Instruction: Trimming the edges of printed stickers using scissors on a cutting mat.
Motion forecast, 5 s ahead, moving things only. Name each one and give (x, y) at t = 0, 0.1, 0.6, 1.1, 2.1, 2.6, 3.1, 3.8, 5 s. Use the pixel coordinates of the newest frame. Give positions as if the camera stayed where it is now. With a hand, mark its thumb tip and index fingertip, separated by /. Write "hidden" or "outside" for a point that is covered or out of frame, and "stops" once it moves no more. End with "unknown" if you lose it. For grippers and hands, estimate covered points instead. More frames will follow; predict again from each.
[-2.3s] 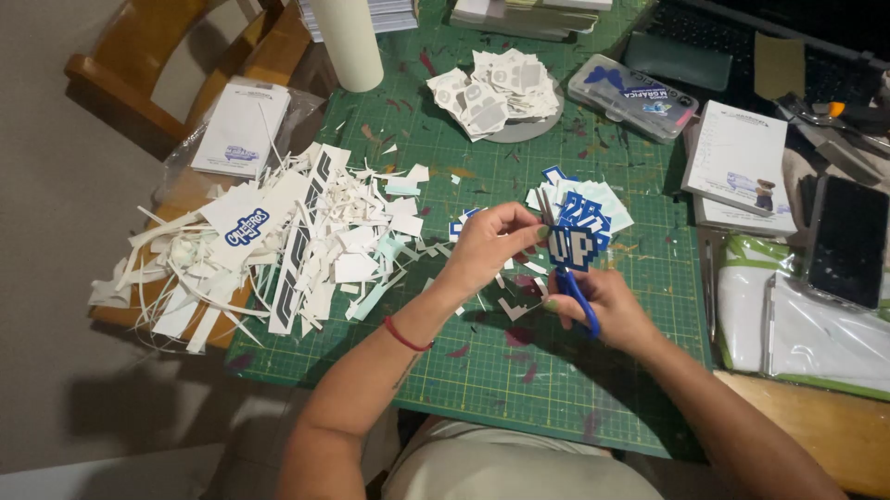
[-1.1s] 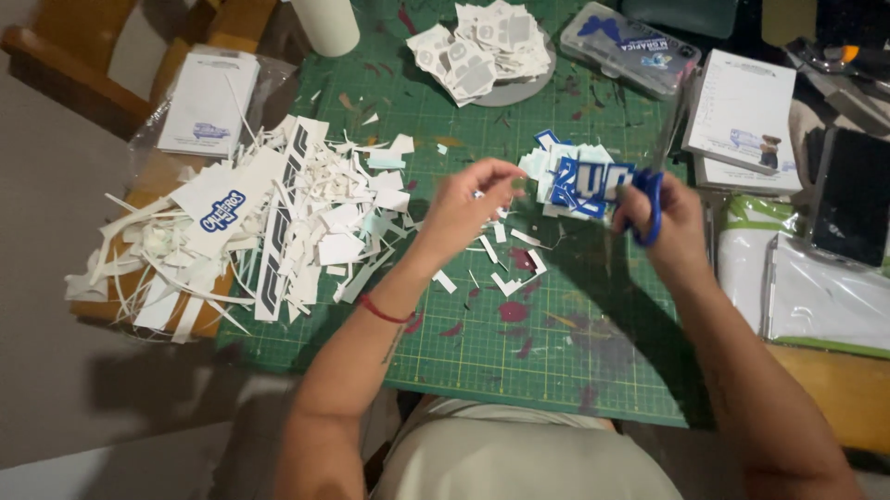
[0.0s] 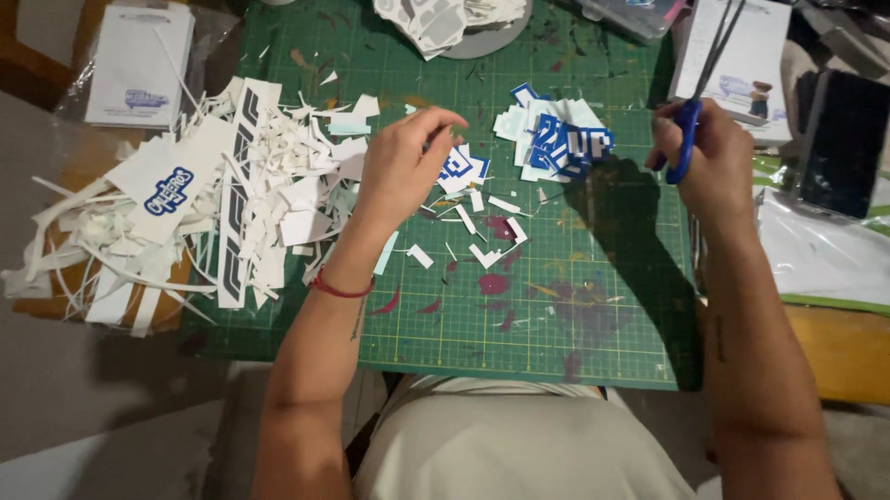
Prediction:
blue-handled scissors: (695, 100) (693, 100) (685, 99) (669, 112) (649, 121) (635, 129) (666, 118) (655, 120) (613, 162)
blue and white pixel-art sticker: hidden hidden hidden hidden (445, 165) (453, 151) (558, 124) (563, 143) (559, 157)
left hand: (450, 130)/(465, 126) (453, 144)/(469, 137) (520, 278)/(516, 218) (470, 179)/(439, 139) (442, 176)/(443, 159) (445, 158)/(421, 159) (539, 130)/(554, 132) (493, 127)/(494, 124) (536, 176)/(532, 173)
right hand: (659, 123)/(658, 118) (657, 126)/(658, 119) (651, 126)/(654, 118) (635, 136)/(641, 128) (620, 138)/(627, 135) (605, 157)/(617, 140) (630, 141)/(639, 131) (620, 146)/(631, 132) (571, 200)/(572, 166)

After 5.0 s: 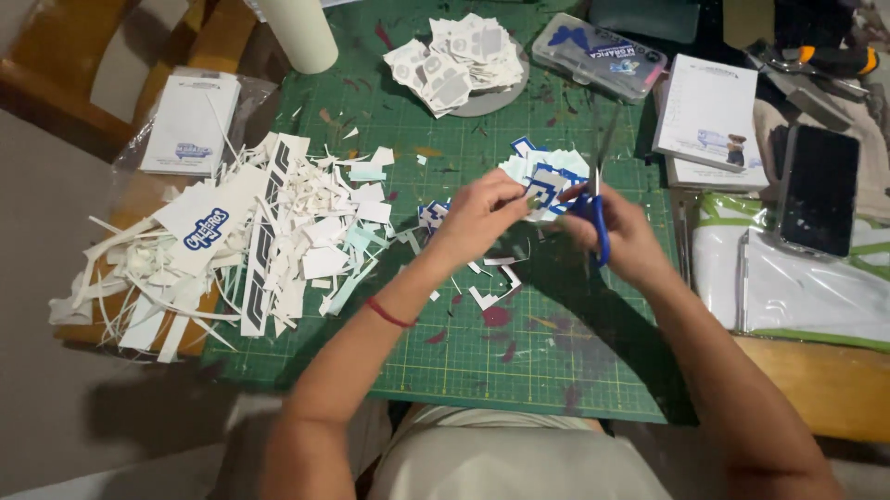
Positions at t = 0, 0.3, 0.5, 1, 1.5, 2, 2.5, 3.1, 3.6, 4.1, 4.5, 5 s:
blue-handled scissors: (595, 194) (601, 193) (608, 194) (544, 229) (539, 232) (540, 232) (544, 234) (544, 231) (540, 230) (532, 239) stops
blue and white pixel-art sticker: (549, 192) (548, 211) (538, 223) (496, 191) (501, 199) (504, 201) (502, 199) (504, 194) (494, 174) (500, 177) (502, 188) (501, 186)
left hand: (529, 209)/(526, 206) (547, 220)/(542, 201) (542, 250)/(542, 243) (503, 194)/(500, 224) (510, 200)/(489, 240) (509, 201)/(495, 241) (510, 199)/(513, 231) (508, 197)/(514, 221) (495, 183)/(499, 191) (498, 190)/(486, 203) stops
right hand: (560, 228)/(560, 199) (557, 226)/(570, 199) (560, 221)/(574, 198) (521, 275)/(520, 247) (515, 279)/(517, 252) (515, 279)/(516, 252) (524, 280)/(526, 260) (521, 272)/(525, 261) (522, 272)/(527, 264) (518, 288)/(521, 267) (512, 287)/(516, 265) (519, 290)/(524, 270)

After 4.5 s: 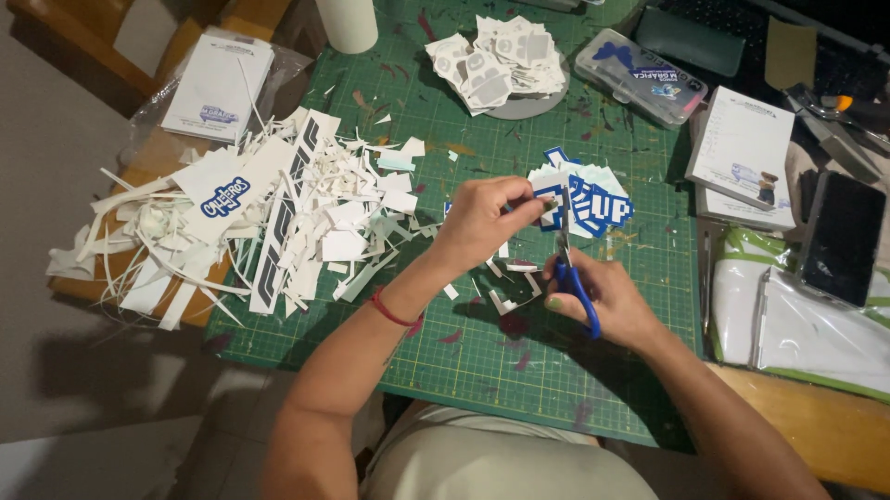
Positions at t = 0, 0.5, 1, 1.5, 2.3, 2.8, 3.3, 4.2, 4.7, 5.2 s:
blue-handled scissors: (566, 256) (567, 255) (568, 253) (588, 248) (580, 247) (572, 253) (570, 251) (591, 254) (585, 248) (581, 246)
blue and white pixel-art sticker: (551, 200) (550, 198) (551, 197) (570, 221) (555, 200) (546, 208) (544, 206) (581, 233) (569, 216) (549, 196)
left hand: (548, 205)/(531, 215) (546, 202)/(531, 219) (548, 203)/(537, 220) (561, 229)/(549, 253) (553, 208)/(551, 229) (554, 210)/(539, 228) (551, 205)/(533, 232) (579, 232)/(558, 268) (570, 224)/(552, 247) (544, 199)/(545, 219)
right hand: (542, 301)/(546, 278) (547, 304)/(552, 285) (548, 301)/(554, 286) (558, 295)/(552, 265) (558, 295)/(561, 280) (549, 301)/(552, 280) (550, 302)/(554, 287) (556, 297)/(554, 283) (560, 294)/(560, 276) (560, 291)/(562, 280)

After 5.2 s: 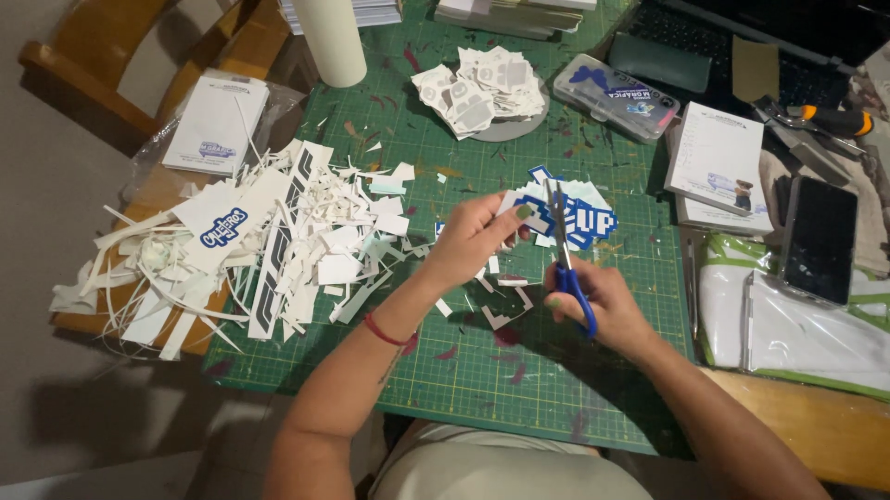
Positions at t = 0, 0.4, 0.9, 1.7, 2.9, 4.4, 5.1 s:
blue-handled scissors: (565, 258) (551, 272) (549, 276) (548, 276) (551, 265) stops
blue and white pixel-art sticker: (528, 212) (519, 239) (516, 244) (513, 243) (511, 214) (516, 224) (521, 231)
left hand: (524, 216)/(526, 235) (519, 238)/(509, 245) (518, 245)/(518, 244) (514, 248)/(503, 255) (509, 206)/(511, 215) (519, 226)/(513, 235) (526, 235)/(519, 246)
right hand: (547, 303)/(549, 292) (533, 323)/(532, 296) (534, 324)/(534, 301) (536, 325)/(544, 311) (538, 311)/(543, 304) (538, 316)/(542, 302) (536, 319)/(537, 300)

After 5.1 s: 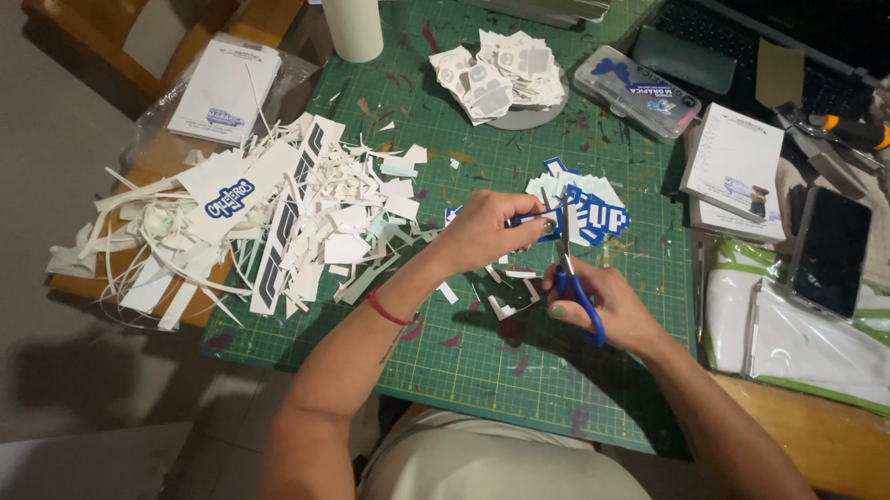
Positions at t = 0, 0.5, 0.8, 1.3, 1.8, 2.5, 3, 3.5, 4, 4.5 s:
blue-handled scissors: (566, 261) (575, 255) (583, 258) (583, 258) (571, 258) (570, 259) (569, 259) (568, 259) (568, 256) (554, 300)
blue and white pixel-art sticker: (541, 222) (564, 228) (572, 239) (568, 235) (546, 217) (542, 223) (542, 222) (544, 226) (543, 228) (517, 176)
left hand: (545, 227)/(537, 237) (553, 240)/(548, 256) (570, 248)/(555, 269) (558, 243)/(547, 264) (548, 214)/(546, 226) (550, 219)/(549, 231) (550, 221)/(544, 233) (548, 223)/(548, 233) (547, 224)/(547, 232) (511, 174)/(514, 181)
right hand: (548, 313)/(549, 293) (550, 303)/(548, 286) (552, 303)/(557, 290) (557, 302)/(558, 292) (552, 305)/(555, 288) (547, 305)/(545, 285) (549, 306)/(549, 292) (547, 302)/(550, 294) (553, 300)/(557, 300) (561, 336)/(558, 315)

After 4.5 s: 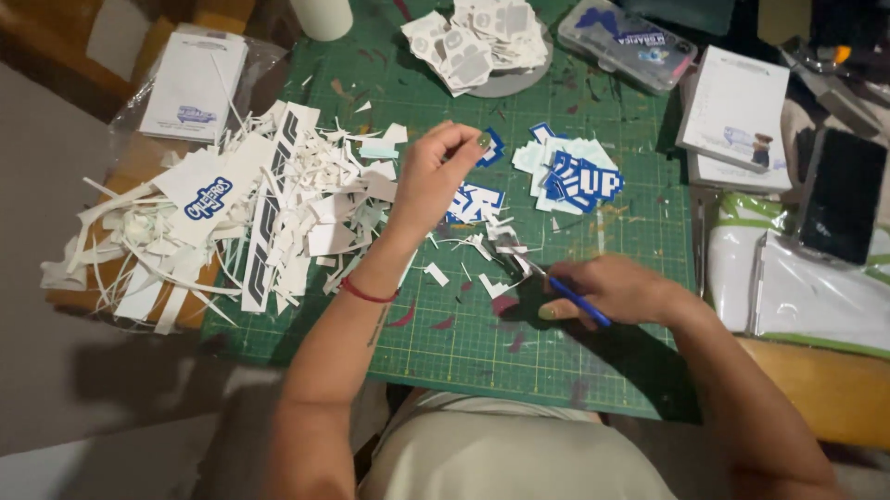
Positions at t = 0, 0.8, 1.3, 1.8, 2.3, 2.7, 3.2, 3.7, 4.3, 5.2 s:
blue-handled scissors: (542, 274) (540, 282) (537, 280) (536, 277) (540, 259) (537, 263) (561, 224) (569, 223) (561, 227) (560, 225)
blue and white pixel-art sticker: (488, 147) (566, 180) stops
blue and white pixel-art sticker: hidden hidden (453, 197) (455, 194) (478, 164) (480, 174) (513, 133) (516, 194) stops
left hand: (483, 146)/(488, 152) (590, 142)/(582, 144) (440, 205)/(451, 187) (439, 202)/(438, 196) (458, 174)/(454, 189) (460, 194)/(469, 199) (518, 159)/(518, 163) (537, 206)/(542, 205) (536, 212)/(531, 238) (541, 210)/(530, 238)
right hand: (550, 311)/(548, 289) (543, 321)/(559, 303) (542, 321)/(543, 300) (541, 319)/(548, 302) (541, 300)/(541, 279) (543, 304)/(538, 274) (543, 269)/(539, 245) (548, 265)/(549, 246) (540, 269)/(544, 253) (537, 270)/(543, 258)

